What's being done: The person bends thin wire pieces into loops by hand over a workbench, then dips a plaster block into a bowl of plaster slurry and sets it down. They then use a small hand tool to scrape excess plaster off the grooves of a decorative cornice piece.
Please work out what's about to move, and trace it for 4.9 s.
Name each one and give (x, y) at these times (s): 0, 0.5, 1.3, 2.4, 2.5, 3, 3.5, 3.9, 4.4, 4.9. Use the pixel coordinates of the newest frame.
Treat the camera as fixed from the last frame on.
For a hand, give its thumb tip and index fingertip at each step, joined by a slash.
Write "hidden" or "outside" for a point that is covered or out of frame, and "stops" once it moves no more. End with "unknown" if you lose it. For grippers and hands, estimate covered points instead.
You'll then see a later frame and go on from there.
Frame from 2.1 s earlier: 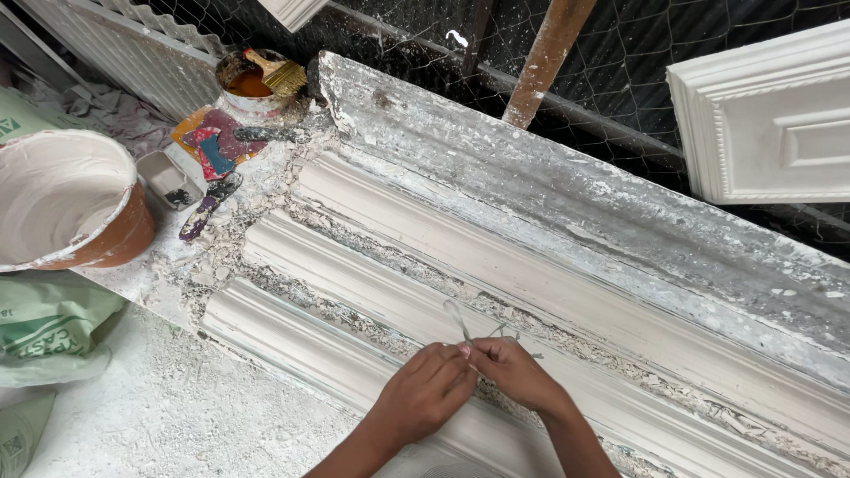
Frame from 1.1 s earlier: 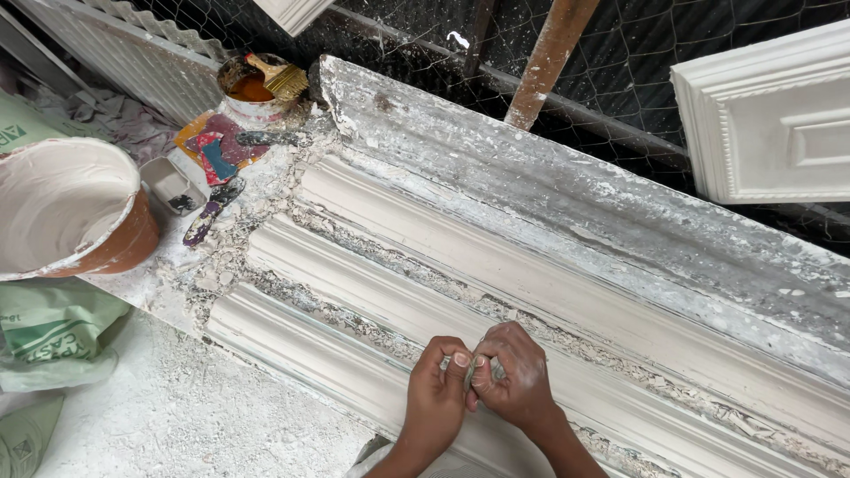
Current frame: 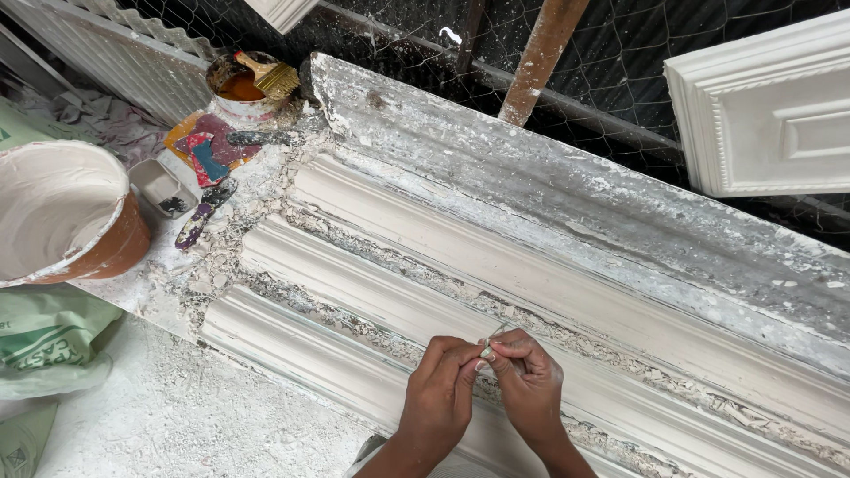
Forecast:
thin grey wire piece: (486, 356) (477, 367) (511, 381) (563, 395) (579, 410) (567, 398) (595, 412) (538, 392) (578, 405) (539, 386)
left hand: (478, 363)/(482, 349) (467, 369)/(477, 363) (509, 384)/(505, 381) (564, 402)/(566, 408) (571, 418)/(572, 428) (571, 405)/(574, 409) (597, 438)/(618, 441) (531, 362)/(539, 356) (585, 430)/(585, 439) (521, 357)/(528, 364)
right hand: (491, 355)/(492, 348) (483, 360)/(480, 353) (512, 388)/(516, 382) (578, 400)/(563, 399) (594, 403)/(581, 416) (602, 394)/(587, 389) (603, 383)/(594, 380) (564, 422)/(571, 420) (581, 378)/(581, 376) (570, 398)/(572, 396)

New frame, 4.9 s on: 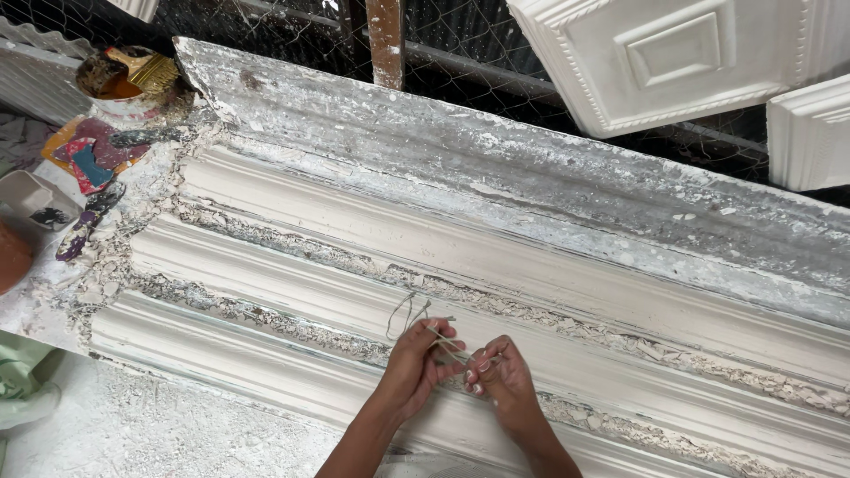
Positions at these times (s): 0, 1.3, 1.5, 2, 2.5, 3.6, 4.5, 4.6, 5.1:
thin grey wire piece: (454, 352) (484, 370) (483, 350) (459, 347) (487, 369) (436, 353) (432, 329) (420, 322) (330, 365)
left hand: (435, 325)/(443, 331) (482, 391)/(486, 394) (477, 368)/(477, 372) (448, 335)/(446, 336) (459, 377)/(468, 385) (417, 317)/(417, 314) (429, 359)/(420, 363) (400, 345)/(393, 349) (277, 397)/(292, 383)
right hand: (484, 359)/(488, 357) (505, 339)/(506, 340) (510, 334)/(511, 334) (484, 352)/(488, 352) (500, 338)/(501, 337) (462, 357)/(467, 358) (464, 314)/(468, 309) (448, 323)/(449, 315) (375, 333)/(378, 326)

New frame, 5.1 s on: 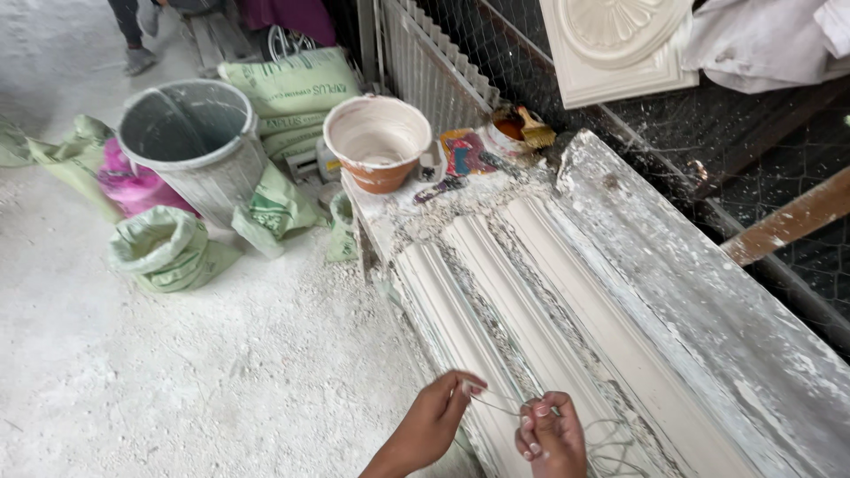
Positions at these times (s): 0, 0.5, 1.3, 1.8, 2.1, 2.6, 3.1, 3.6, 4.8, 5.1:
thin grey wire piece: (499, 402) (471, 434) (470, 434) (457, 426) (442, 414) (483, 437) (478, 397) (506, 473) hidden hidden
left hand: (471, 390)/(482, 390) (465, 440)/(457, 440) (443, 432)/(454, 441) (445, 408)/(437, 411) (427, 384)/(422, 373) (455, 433)/(462, 424) (449, 386)/(454, 379) (486, 462)/(483, 455) (566, 434)/(558, 426) (567, 445)/(561, 424)
right hand: (539, 412)/(541, 408) (499, 416)/(502, 412) (505, 425)/(505, 425) (472, 425)/(480, 423) (462, 426)/(471, 426) (514, 418)/(514, 414) (519, 411)/(517, 405) outside outside (616, 468)/(614, 452)

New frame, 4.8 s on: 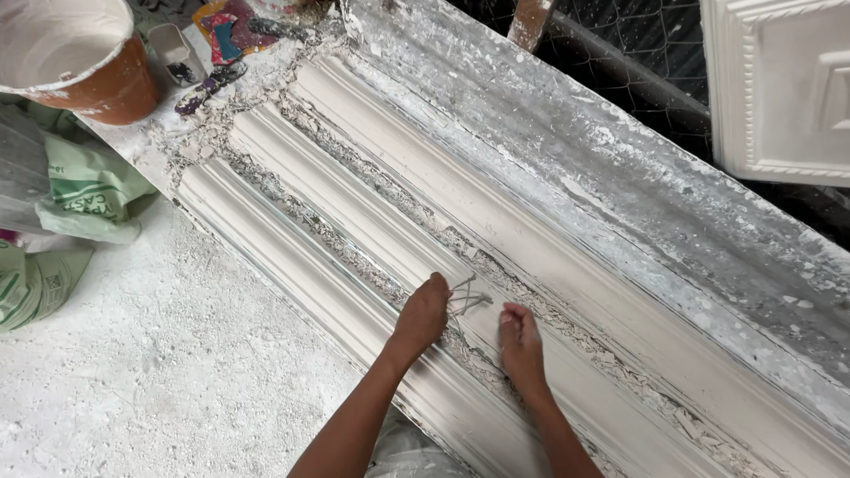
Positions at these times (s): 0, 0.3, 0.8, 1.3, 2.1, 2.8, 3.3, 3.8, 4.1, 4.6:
bunch of grey wire loops: (465, 296) (470, 299) (456, 309) (373, 365) outside outside outside hidden hidden hidden
left hand: (447, 293)/(441, 289) (453, 302)/(444, 286) (454, 316)/(453, 299) (383, 346)/(380, 332) (421, 459)/(425, 421) (701, 444)/(694, 420) (595, 410)/(588, 392) (520, 393)/(513, 379) (377, 355)/(372, 341) (247, 292)/(248, 285)
right hand: (504, 318)/(503, 310) (491, 305)/(489, 291) (467, 337)/(453, 291) (392, 339)/(396, 344) outside/(455, 477) outside outside (675, 298)/(655, 293) (418, 320)/(419, 307) (326, 233)/(324, 227)

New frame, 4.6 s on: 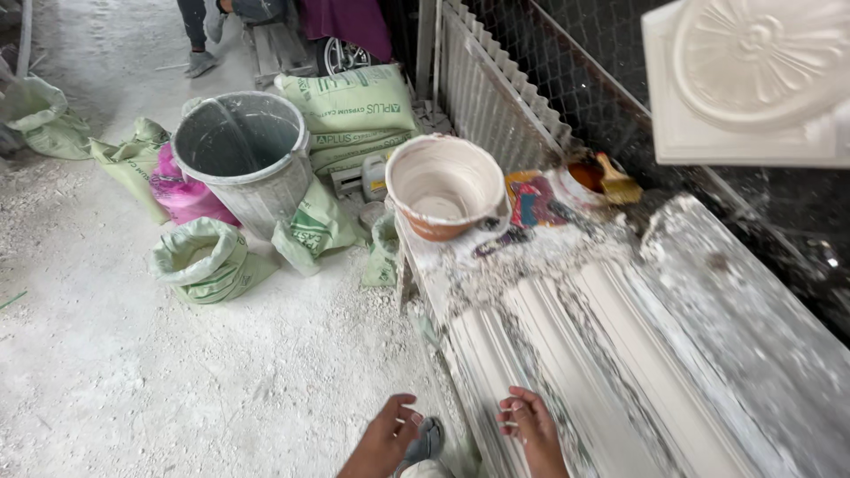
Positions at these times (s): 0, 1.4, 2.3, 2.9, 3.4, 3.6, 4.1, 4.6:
orange plaster-coated bowl: (445, 186) (425, 149) (489, 161) (482, 176) stops
small rectangular plaster-coated tub: hidden (517, 236) (476, 200) stops
purple-handled scraper: (501, 243) (501, 243) (483, 321) (468, 363) (438, 253) (417, 228) (426, 275) (394, 208)
left hand: (416, 414)/(412, 401) (385, 187)/(386, 173) (464, 184)/(452, 179) (456, 198)/(447, 186) (434, 260)/(435, 271) (415, 241)/(421, 230) (395, 279)/(419, 261) (391, 218)/(400, 200)
right hand: (516, 398)/(509, 385) (486, 213)/(530, 213) (474, 307)/(492, 318) (459, 365)/(471, 368) (408, 260)/(420, 264) (429, 282)/(448, 285) (457, 310)/(479, 295) (439, 293)/(465, 280)

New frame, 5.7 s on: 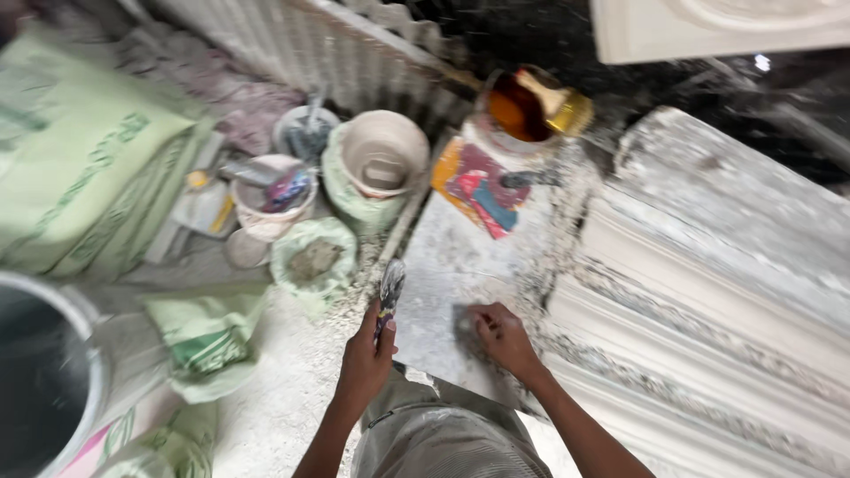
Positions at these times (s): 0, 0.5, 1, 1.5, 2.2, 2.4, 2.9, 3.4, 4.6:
purple-handled scraper: (388, 295) (464, 353) (474, 384) (497, 374) (503, 378) (509, 351) (501, 370) hidden (512, 306)
left hand: (392, 325)/(380, 300) (464, 374)/(452, 364) (484, 412)/(473, 390) (486, 400)/(485, 379) (498, 405)/(493, 388) (503, 381)/(498, 371) (488, 395)/(488, 376) (511, 355)/(501, 354) (502, 330)/(501, 312)
right hand: (479, 316)/(479, 318) (505, 386)/(511, 369) (519, 341)/(514, 354) (540, 357)/(548, 361) (547, 371)/(550, 374) (547, 368)/(549, 367) (535, 372)/(541, 370) (538, 372)/(541, 370) (538, 290)/(527, 281)

